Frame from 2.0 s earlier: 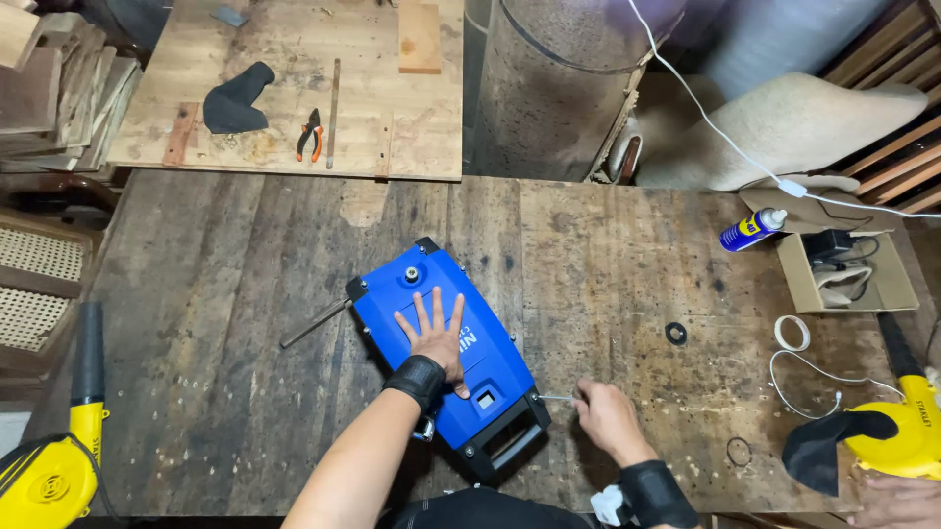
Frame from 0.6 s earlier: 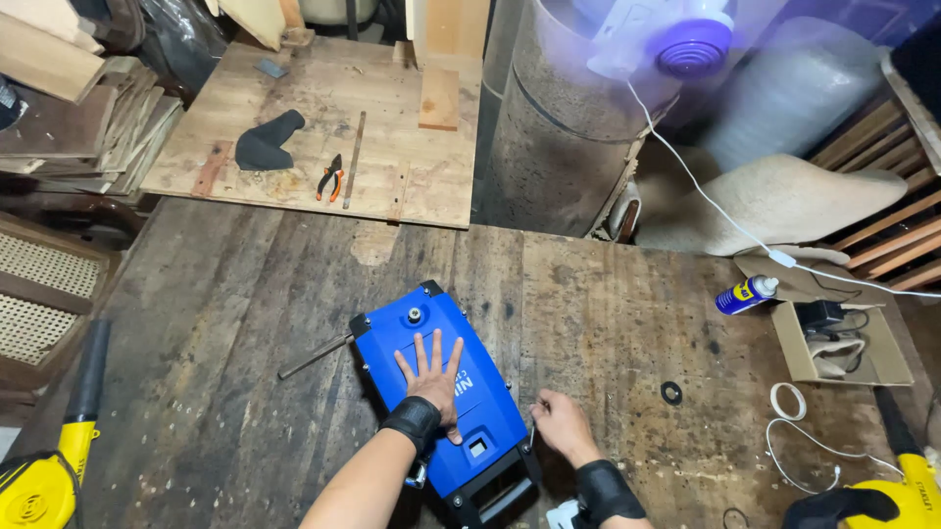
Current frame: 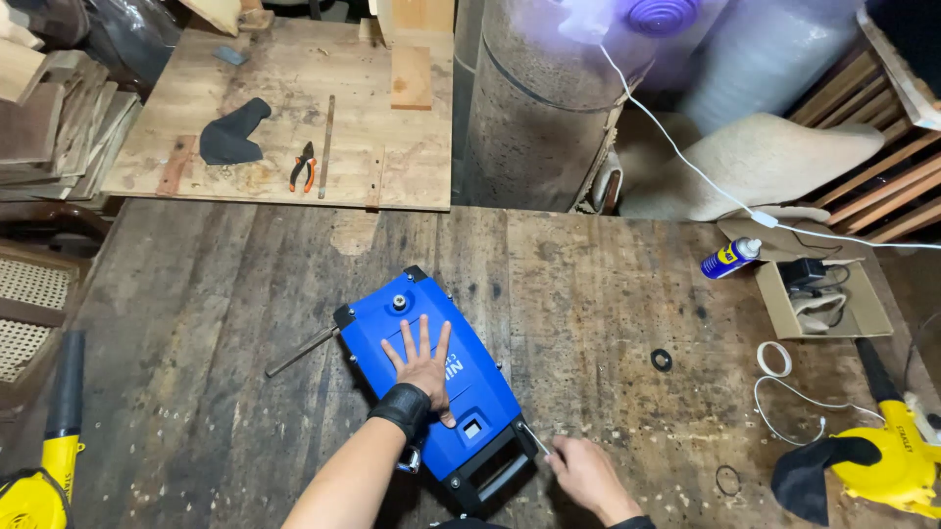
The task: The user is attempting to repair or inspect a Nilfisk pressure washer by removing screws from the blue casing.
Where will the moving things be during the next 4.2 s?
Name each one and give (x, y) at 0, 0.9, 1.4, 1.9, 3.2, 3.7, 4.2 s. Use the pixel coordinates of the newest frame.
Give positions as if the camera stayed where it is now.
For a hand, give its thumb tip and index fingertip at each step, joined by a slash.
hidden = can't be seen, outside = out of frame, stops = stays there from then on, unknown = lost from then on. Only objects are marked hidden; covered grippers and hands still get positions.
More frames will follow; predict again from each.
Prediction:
small metal hex key: (537, 442) (526, 416) (521, 402) (533, 421) (500, 382) (536, 418) (527, 445)
left hand: (453, 429)/(444, 320) (451, 429)/(443, 321) (461, 438)/(450, 339) (470, 465)/(454, 366) stops
right hand: (548, 454)/(557, 453) (486, 412)/(493, 407) (522, 381)/(528, 379) (542, 403)/(549, 406) (494, 390)/(502, 387) (551, 409)/(561, 401) (531, 466)/(537, 457)

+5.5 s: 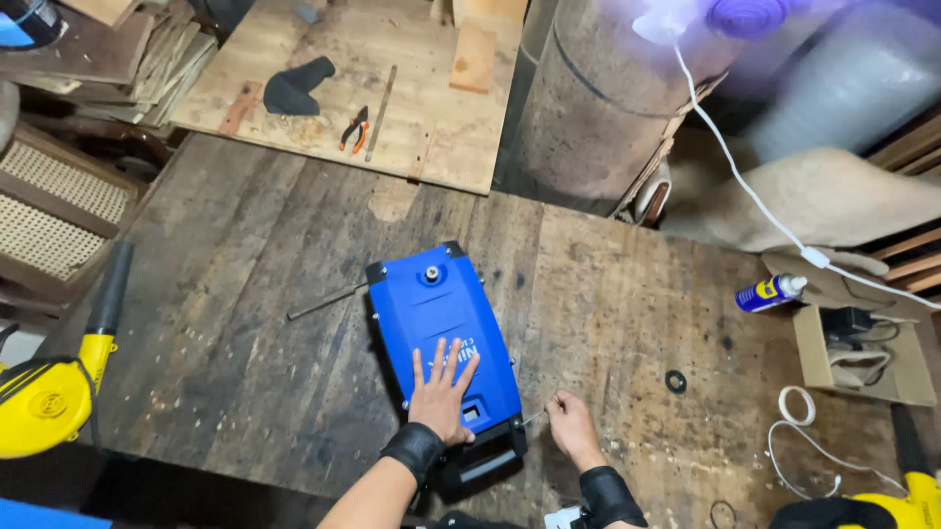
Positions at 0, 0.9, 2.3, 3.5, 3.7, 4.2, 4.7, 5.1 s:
blue Nilfisk pressure washer: (443, 360) (447, 352) (436, 340) (435, 349) stops
small metal hex key: (538, 414) (519, 436) (481, 397) (474, 400) (477, 402) (471, 404) stops
left hand: (470, 444)/(472, 354) (468, 440)/(474, 350) (439, 428)/(462, 339) (438, 443)/(465, 349) stops
right hand: (551, 402)/(555, 411) (520, 441)/(543, 450) (503, 408)/(486, 394) (494, 400)/(486, 393) (497, 402)/(488, 397) (501, 405)/(482, 399) (490, 416)/(476, 404) (475, 427)/(476, 423)

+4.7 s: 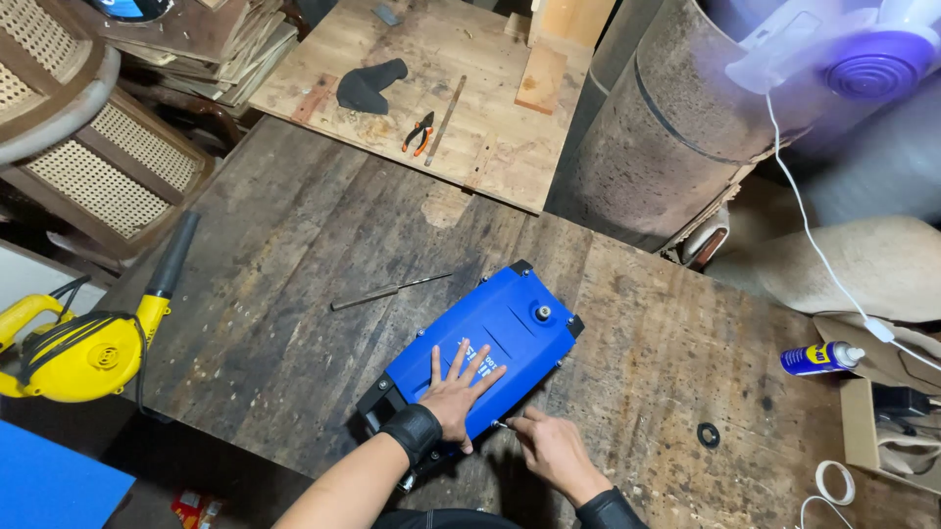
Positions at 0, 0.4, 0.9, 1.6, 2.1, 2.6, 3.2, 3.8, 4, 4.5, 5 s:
small metal hex key: (506, 425) (501, 426) (469, 433) (505, 405) (505, 426) (499, 436) (479, 405) (520, 420) (513, 432) (486, 422) (479, 387)
left hand: (465, 457)/(504, 366) (465, 457)/(503, 366) (458, 458)/(495, 362) (463, 453)/(495, 358) (464, 456)/(496, 361) (442, 451)/(482, 360) (441, 454)/(484, 360) (442, 452)/(486, 357) (442, 449)/(487, 355) (441, 446)/(485, 351) (447, 442)/(482, 346)
right hand: (525, 439)/(511, 424) (508, 447)/(509, 442) (479, 438)/(477, 427) (501, 407)/(508, 400) (524, 438)/(523, 429) (501, 468)/(497, 448) (479, 404)/(483, 392) (536, 422)/(539, 418) (524, 449)/(529, 452) (469, 449)/(468, 433) (478, 376)/(488, 380)

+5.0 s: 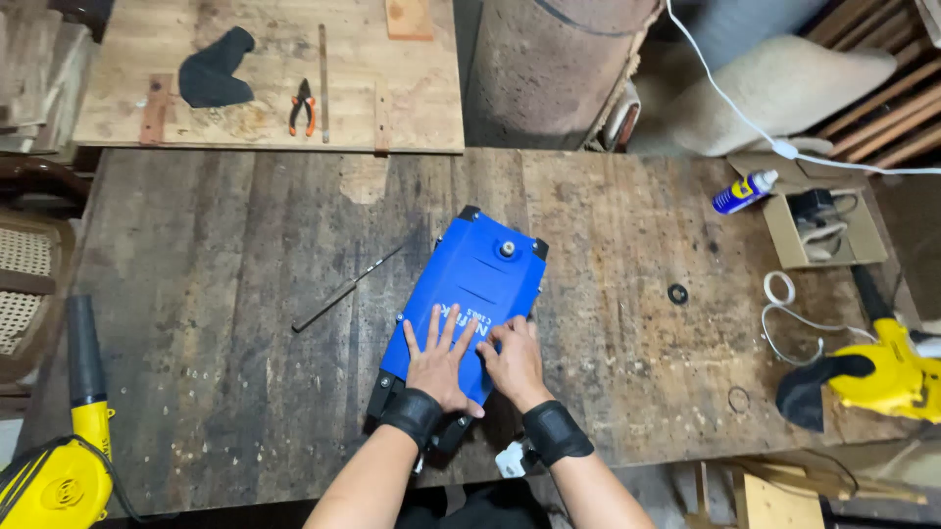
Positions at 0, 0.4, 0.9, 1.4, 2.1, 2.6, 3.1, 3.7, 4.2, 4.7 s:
blue Nilfisk pressure washer: (462, 320) (462, 302) (455, 294) stops
small metal hex key: (485, 355) (471, 334) (479, 342) (476, 366) (467, 314) (479, 364) (482, 358) (486, 351) (473, 369) (475, 359)
left hand: (476, 416)/(473, 316) (440, 395)/(471, 303) (424, 381)/(465, 287) stops
right hand: (480, 346)/(491, 344) (472, 328)/(485, 333) (485, 323)/(493, 324) (499, 392)/(496, 384) (459, 323)/(467, 308) (504, 384)/(501, 378) (442, 339)/(442, 331) (504, 349)/(505, 344) (482, 391)/(487, 388) (433, 371)/(440, 366)

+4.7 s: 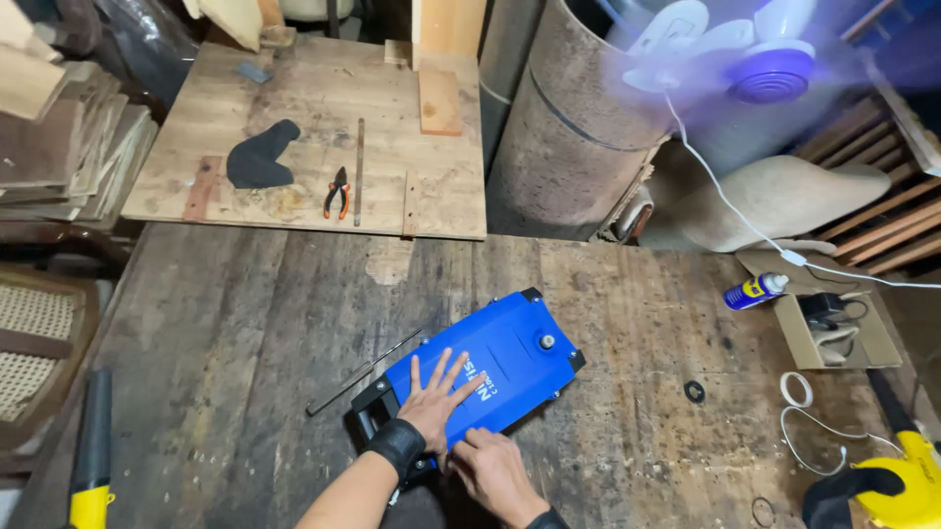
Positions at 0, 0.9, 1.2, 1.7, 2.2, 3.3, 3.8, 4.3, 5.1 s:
small metal hex key: (494, 451) (500, 432) (500, 438) (501, 440) (502, 449) (573, 409) (569, 407) (559, 410) (574, 441)
left hand: (441, 475)/(482, 373) (442, 478)/(482, 374) (439, 476)/(483, 373) (443, 479)/(484, 375) (443, 477)/(483, 372) (451, 466)/(483, 374) (452, 466)/(485, 375) (452, 463)/(486, 371) (478, 450)/(490, 369)
right hand: (453, 465)/(461, 460) (512, 423)/(513, 427) (519, 424)/(513, 429) (521, 429)/(516, 431) (522, 448)/(529, 453) (574, 420)/(583, 425) (569, 420)/(577, 423) (555, 421)/(561, 424) (570, 451)/(576, 460)

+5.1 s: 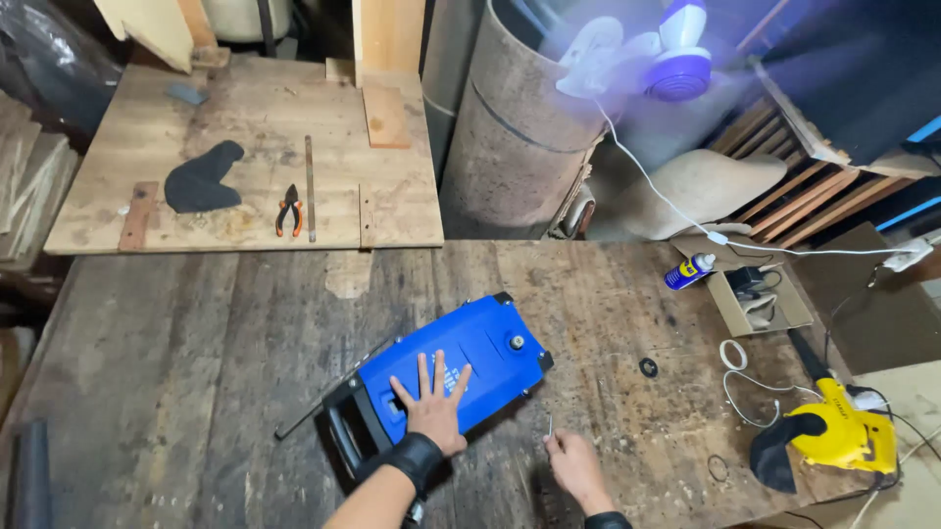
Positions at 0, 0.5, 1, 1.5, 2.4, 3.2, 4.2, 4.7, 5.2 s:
small metal hex key: (550, 426) (527, 449) (473, 458) (475, 456) (473, 459) (467, 455) (459, 452) (466, 448) (472, 443)
left hand: (461, 446)/(464, 367) (437, 458)/(444, 369) (457, 448)/(442, 364) (461, 445)/(443, 361) (456, 448)/(440, 363) (441, 444)/(439, 363) (423, 445)/(439, 363) (413, 431)/(439, 367) (412, 430)/(440, 365)
right hand: (547, 436)/(554, 444) (536, 462)/(545, 458) (489, 467)/(488, 459) (490, 465)/(489, 458) (487, 469)/(486, 462) (482, 475)/(483, 459) (454, 497)/(457, 490) (430, 436)/(432, 431) (480, 421)/(495, 423)

